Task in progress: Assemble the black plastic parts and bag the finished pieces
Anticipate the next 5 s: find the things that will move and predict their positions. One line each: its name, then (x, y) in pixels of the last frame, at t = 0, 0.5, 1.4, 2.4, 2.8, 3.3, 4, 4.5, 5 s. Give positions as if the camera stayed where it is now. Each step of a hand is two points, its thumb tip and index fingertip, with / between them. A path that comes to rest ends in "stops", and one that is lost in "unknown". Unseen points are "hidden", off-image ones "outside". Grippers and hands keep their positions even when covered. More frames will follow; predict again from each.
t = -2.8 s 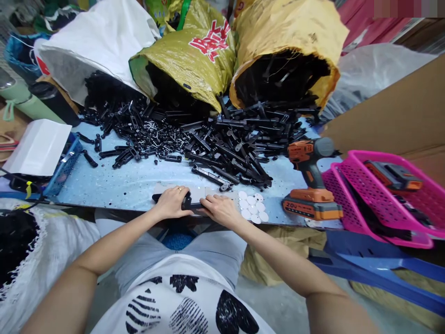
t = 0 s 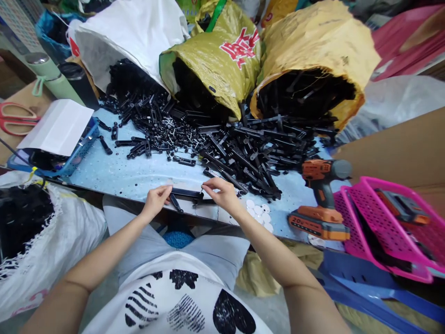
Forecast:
black plastic channel piece: (186, 194) (192, 195) (185, 195) (181, 196) (182, 194) (181, 191) (189, 194) (187, 198) (208, 283)
long black plastic arm: (210, 202) (210, 202) (210, 202) (210, 202) (210, 202) (210, 202) (208, 205) (211, 206) (220, 283)
left hand: (171, 187)/(174, 187) (191, 204)/(191, 194) (203, 206)/(198, 191) (186, 207)/(182, 205) (180, 207)/(176, 211) (176, 198)/(176, 202) (182, 199)/(182, 193) (195, 191)/(186, 194) (193, 274)/(208, 267)
right hand: (204, 185)/(202, 186) (207, 199)/(203, 196) (208, 209)/(202, 195) (189, 207)/(186, 193) (174, 205)/(172, 191) (173, 194)/(170, 179) (197, 206)/(203, 187) (214, 210)/(223, 209) (236, 281)/(206, 261)

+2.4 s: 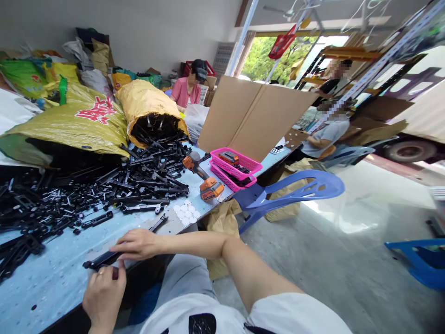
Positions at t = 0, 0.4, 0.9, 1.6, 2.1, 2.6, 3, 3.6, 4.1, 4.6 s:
black plastic channel piece: (108, 259) (110, 257) (106, 254) (119, 249) (118, 255) (151, 316) (133, 274) hidden hidden hidden
long black plastic arm: (157, 225) (157, 225) (157, 225) (146, 241) (149, 240) (171, 301) (139, 273) hidden hidden hidden
left hand: (122, 264)/(119, 267) (117, 271)/(117, 280) (108, 265)/(112, 270) (112, 261)/(112, 254) (120, 242)/(117, 251) (112, 328)/(142, 302) (127, 285)/(123, 251) outside outside unknown
right hand: (122, 262)/(112, 252) (105, 276)/(95, 264) (97, 265)/(84, 254) (131, 252)/(128, 231) (145, 242)/(156, 233) (168, 285)/(152, 296) (123, 239)/(115, 231) (52, 249)/(45, 250) outside outside

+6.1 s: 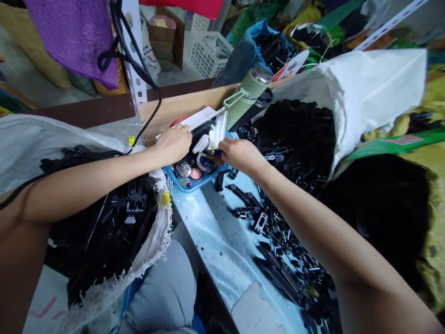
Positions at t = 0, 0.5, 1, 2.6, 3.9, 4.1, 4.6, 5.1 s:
white paper sheet: (197, 119) (200, 120) (201, 113) (205, 147) (200, 144) stops
blue plastic basket: (197, 165) (197, 165) (197, 165) (197, 165) (193, 166) (193, 165) (184, 166) (184, 166)
left hand: (190, 145)/(186, 140) (195, 142)/(188, 135) (188, 135)/(182, 124) (204, 172)/(206, 163) (186, 196)/(189, 190) (193, 201)/(189, 196) (295, 237)/(293, 211) (287, 239)/(295, 222)
right hand: (221, 154)/(219, 154) (191, 158)/(192, 160) (188, 153)/(189, 156) (234, 170)/(219, 166) (207, 165)/(220, 169) (213, 165)/(219, 172) (279, 292)/(290, 275) (304, 299)/(304, 278)

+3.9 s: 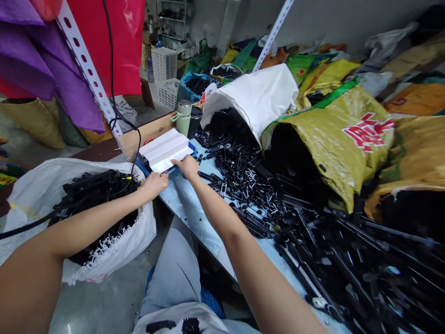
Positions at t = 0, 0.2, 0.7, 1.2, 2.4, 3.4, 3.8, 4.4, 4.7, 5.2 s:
black plastic channel piece: hidden hidden hidden hidden (321, 221) (292, 309) (286, 302) (300, 310) (298, 311) (307, 314)
short black plastic lever: hidden hidden hidden hidden hidden (253, 254) (269, 282) (287, 294) (288, 293) (297, 298)
left hand: (163, 180)/(166, 178) (166, 180)/(165, 179) (240, 187)/(237, 173) (242, 193)/(244, 182) (247, 181)/(246, 176) (250, 255)/(250, 245) (268, 285)/(267, 271) (279, 295)/(286, 279) (275, 291)/(286, 280) (287, 298)/(305, 286)
right hand: (173, 160)/(184, 161) (173, 157)/(182, 162) (241, 225)/(247, 213) (263, 228)/(261, 216) (307, 223)/(311, 215) (275, 318)/(257, 304) (285, 290)/(279, 267) (298, 308)/(281, 270) (290, 313)/(283, 278) (285, 309)/(291, 277)

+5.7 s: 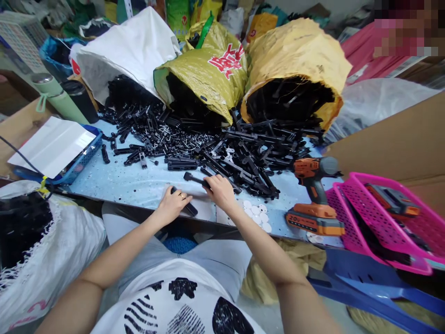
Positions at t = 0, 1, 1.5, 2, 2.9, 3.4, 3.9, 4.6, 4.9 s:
long black plastic arm: (202, 182) (215, 206) (208, 209) (208, 206) (210, 206) (210, 206) (210, 206) (209, 209) (211, 205)
small metal pin: hidden hidden hidden hidden hidden (199, 182) (201, 196) hidden hidden
left hand: (180, 201)/(191, 198) (193, 200)/(194, 194) (200, 217)/(196, 197) (197, 213)/(193, 200) (166, 193)/(165, 193) (171, 194)/(173, 191) (170, 200)/(175, 193) (201, 214)/(198, 199) (195, 207)/(193, 195)
right hand: (206, 186)/(204, 181) (211, 212)/(213, 205) (206, 214)/(210, 210) (205, 210)/(209, 206) (195, 144)/(192, 141) (199, 178)/(199, 176) (203, 196)/(200, 196) (207, 211)/(201, 199) (209, 209)/(212, 198)

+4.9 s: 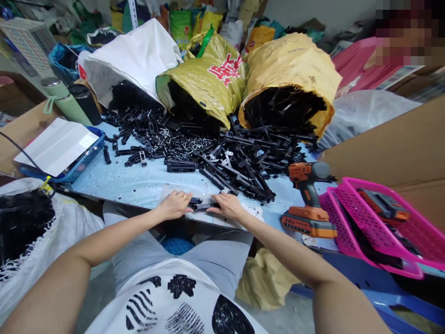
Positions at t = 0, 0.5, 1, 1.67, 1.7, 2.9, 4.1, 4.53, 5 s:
black plastic channel piece: (188, 200) (189, 203) (208, 255) hidden hidden hidden hidden hidden hidden
long black plastic arm: (209, 206) (209, 211) (225, 249) hidden hidden hidden hidden hidden hidden
black plastic channel piece: hidden hidden hidden hidden hidden (196, 201) (223, 181) (198, 194) (203, 201)
short black plastic lever: hidden hidden hidden hidden hidden (181, 197) (190, 203) (189, 195) (185, 183)
left hand: (194, 208)/(192, 196) (195, 202)/(186, 203) (188, 243)/(212, 230) (136, 147)/(129, 141) (128, 146)/(120, 141) (185, 196)/(187, 185) (188, 203)/(194, 202) (189, 201)/(192, 189) (181, 184)/(186, 174)
right hand: (207, 210)/(211, 200) (209, 215)/(219, 213) (202, 212)/(198, 194) (196, 129)/(192, 123) (196, 128)/(192, 123) (192, 196)/(189, 183) (223, 172)/(216, 164) (197, 194)/(191, 182) (203, 192)/(198, 183)

